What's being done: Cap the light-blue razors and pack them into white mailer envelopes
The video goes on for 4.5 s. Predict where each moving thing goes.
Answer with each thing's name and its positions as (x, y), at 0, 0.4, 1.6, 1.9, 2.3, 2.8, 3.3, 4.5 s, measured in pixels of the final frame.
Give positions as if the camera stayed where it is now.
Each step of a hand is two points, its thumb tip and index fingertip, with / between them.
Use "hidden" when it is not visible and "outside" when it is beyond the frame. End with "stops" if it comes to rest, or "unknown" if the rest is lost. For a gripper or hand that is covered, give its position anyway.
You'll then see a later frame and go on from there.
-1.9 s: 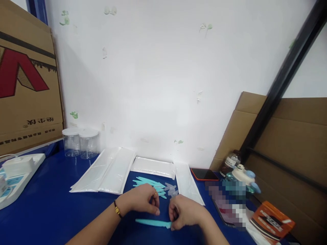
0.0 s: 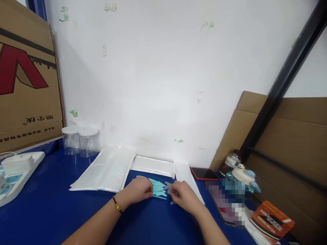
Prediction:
light-blue razor: (156, 196) (157, 197) (155, 209) stops
light-blue razor: hidden hidden (160, 199) (159, 200) (156, 205) stops
light-blue razor: hidden hidden hidden hidden (156, 189) (157, 192) (160, 200) (157, 203)
right hand: (174, 194)/(171, 196) (168, 198)/(165, 201) (176, 202)/(171, 203) (170, 202)/(166, 204) (178, 192)/(174, 193) (179, 198)/(175, 196) (177, 204)/(172, 201) (179, 194)/(177, 193)

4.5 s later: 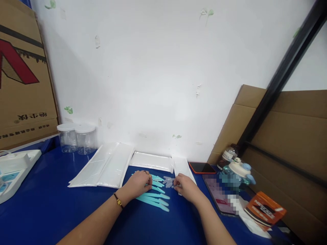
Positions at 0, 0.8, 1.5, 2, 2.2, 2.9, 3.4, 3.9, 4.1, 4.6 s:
light-blue razor: (155, 188) (158, 192) (155, 196) (155, 196) (155, 196) (155, 196) hidden hidden hidden hidden
right hand: (177, 188)/(175, 187) (169, 193)/(167, 192) (170, 193)/(168, 193) (168, 193)/(167, 192) (168, 193)/(167, 192) (174, 186)/(170, 185) (172, 190)/(169, 187) (166, 191)/(163, 189) (169, 186)/(165, 185) (173, 182)/(170, 183)

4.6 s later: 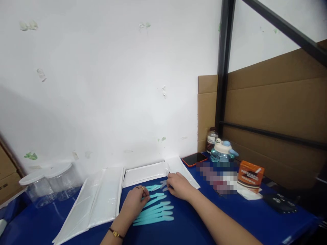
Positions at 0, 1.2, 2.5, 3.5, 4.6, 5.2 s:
light-blue razor: hidden hidden (150, 191) (153, 191) (153, 197) (153, 197)
left hand: (148, 197)/(148, 197) (148, 199)/(147, 199) (142, 188)/(143, 190) (151, 193)/(148, 203) (143, 194)/(146, 192) (143, 192)/(144, 195)
right hand: (170, 187)/(168, 189) (171, 191)/(170, 194) (170, 187)/(167, 188) (165, 183)/(161, 185) (173, 178)/(171, 179) (173, 184)/(169, 181)

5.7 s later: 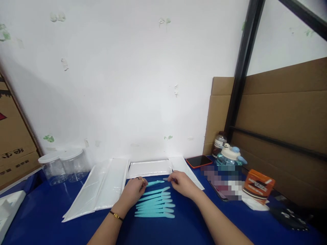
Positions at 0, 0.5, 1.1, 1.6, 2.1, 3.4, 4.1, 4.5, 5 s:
bunch of light-blue razors: hidden hidden hidden hidden hidden hidden (164, 199) (165, 197) (162, 179)
light-blue razor: (151, 184) (125, 161) (140, 173) (148, 178) (150, 182) (152, 190) hidden hidden hidden
translucent razor cap: (166, 179) (111, 231) (142, 196) (161, 175) (158, 181) (159, 187) hidden hidden hidden
left hand: (144, 185)/(147, 187) (119, 168)/(121, 167) (132, 178)/(135, 177) (139, 180)/(142, 181) (141, 185)/(145, 184) (145, 186)/(145, 187) (158, 211)/(161, 194) (156, 204)/(160, 195) (168, 182)/(166, 170)
right hand: (175, 182)/(169, 182) (118, 224)/(110, 229) outside (165, 176)/(163, 174) (160, 181)/(157, 180) (167, 183)/(165, 184) (173, 173)/(170, 172) (172, 171)/(170, 171) (159, 167)/(155, 163)

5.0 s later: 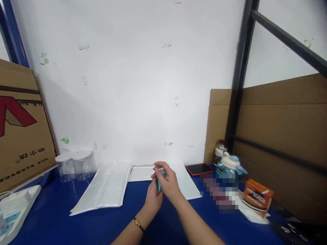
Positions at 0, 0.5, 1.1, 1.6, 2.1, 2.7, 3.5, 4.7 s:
white mailer envelope: (145, 174) (145, 174) (153, 172) (157, 163) (153, 191) (135, 206) (138, 206) (170, 191)
bunch of light-blue razors: (160, 182) (159, 186) (188, 178) (194, 176) (189, 151) (160, 160) hidden hidden
left hand: (166, 185)/(164, 175) (170, 201)/(171, 190) (157, 186)/(154, 164) (160, 170)/(159, 163) (154, 191)/(170, 181) (149, 204)/(172, 189) (145, 200)/(169, 186) (179, 198)/(182, 196)
right hand: (157, 170)/(154, 166) (151, 196)/(151, 187) (183, 166)/(182, 166) (190, 164)/(186, 167) (188, 138)/(184, 147) (152, 152)/(148, 158) (160, 161)/(161, 167) (184, 159)/(185, 155)

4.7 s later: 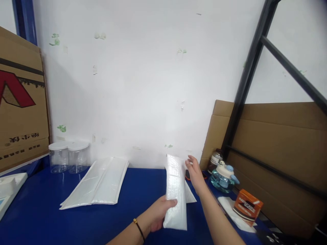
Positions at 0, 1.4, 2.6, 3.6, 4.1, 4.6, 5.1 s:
white mailer envelope: (176, 193) (129, 177) (146, 163) (134, 165) (85, 169) (127, 163) (148, 165)
bunch of light-blue razors: hidden hidden (156, 192) (155, 188) (150, 186) (145, 202) (148, 202)
left hand: (178, 200)/(180, 198) (130, 176)/(132, 165) (148, 154)/(137, 138) (134, 155)/(122, 139) (67, 163)/(70, 157) (109, 161)/(113, 157) (141, 166)/(138, 164)
right hand: (186, 163)/(186, 159) (168, 171)/(169, 165) (159, 180)/(156, 186) (157, 177)/(158, 185) (159, 177)/(162, 186) (155, 184)/(159, 192) (155, 185)/(159, 192)

